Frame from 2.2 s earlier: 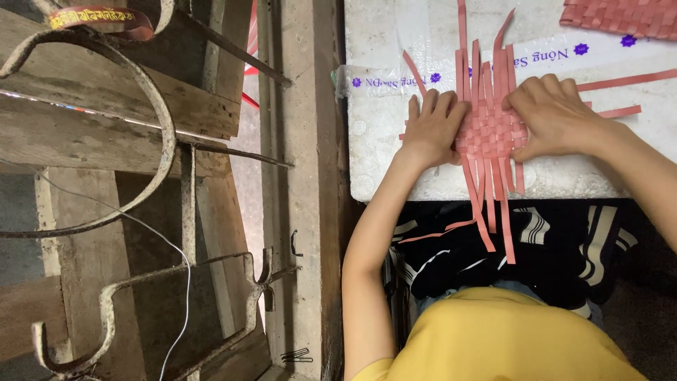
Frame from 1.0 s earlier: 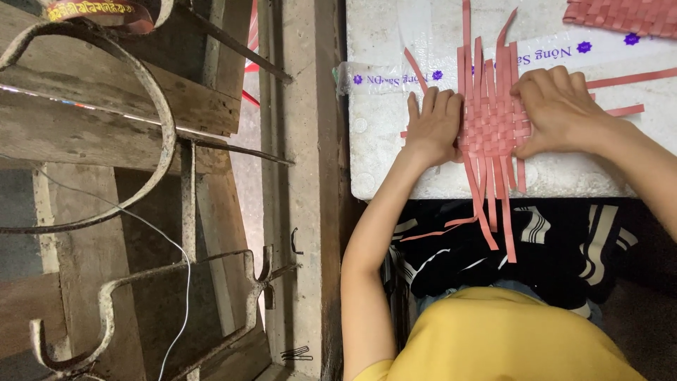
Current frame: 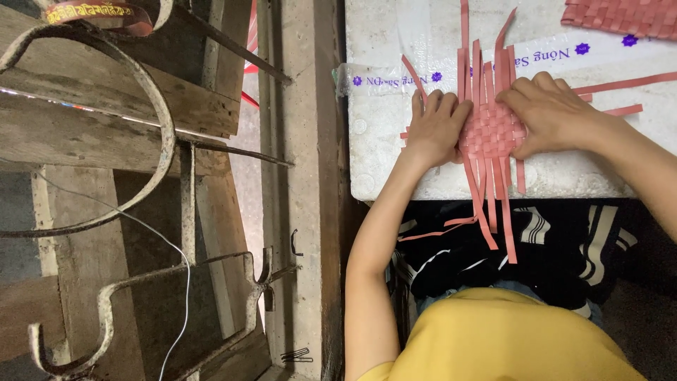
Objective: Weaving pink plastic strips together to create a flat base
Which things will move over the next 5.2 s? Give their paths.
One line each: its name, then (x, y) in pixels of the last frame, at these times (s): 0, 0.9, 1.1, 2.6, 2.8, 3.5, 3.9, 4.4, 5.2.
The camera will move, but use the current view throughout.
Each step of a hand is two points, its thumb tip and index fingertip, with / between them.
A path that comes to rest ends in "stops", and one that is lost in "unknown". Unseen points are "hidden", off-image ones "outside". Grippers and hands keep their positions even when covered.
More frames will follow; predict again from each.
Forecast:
left hand: (453, 160)/(466, 105) (451, 147)/(461, 103) (453, 157)/(457, 99) (457, 163)/(453, 111) (457, 167)/(454, 110) (469, 155)/(464, 105) (505, 138)/(496, 94) (523, 165)/(511, 106) (524, 165)/(514, 106)
right hand: (519, 162)/(503, 96) (514, 163)/(499, 101) (514, 158)/(503, 98) (519, 154)/(476, 105) (519, 148)/(473, 111) (523, 143)/(478, 114) (521, 155)/(501, 120) (525, 156)/(526, 143) (532, 165)/(533, 136)

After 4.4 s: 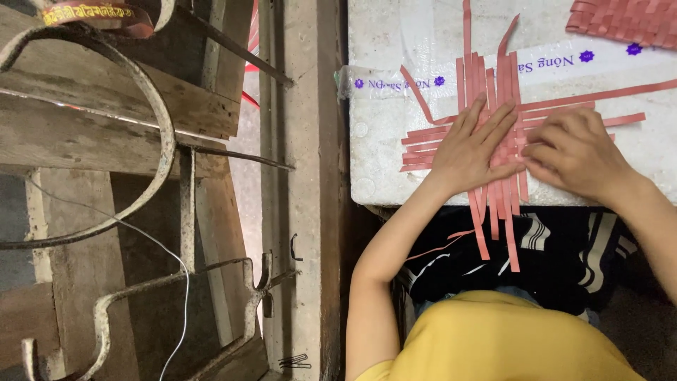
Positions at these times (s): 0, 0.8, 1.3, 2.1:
left hand: (523, 169)/(512, 110) (525, 169)/(516, 110) (524, 168)/(510, 113) (522, 168)/(529, 129)
right hand: (525, 160)/(527, 147) (532, 169)/(534, 140) (526, 175)/(526, 124) (531, 170)/(529, 125)

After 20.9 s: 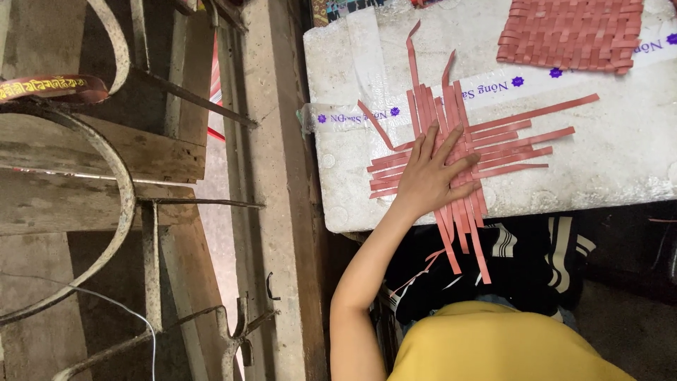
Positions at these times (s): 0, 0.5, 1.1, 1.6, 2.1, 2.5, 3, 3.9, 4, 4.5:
single pink plastic strip: hidden hidden (546, 89) (480, 127) (479, 131) (483, 87) (486, 83) (541, 72) (534, 89) (566, 110)

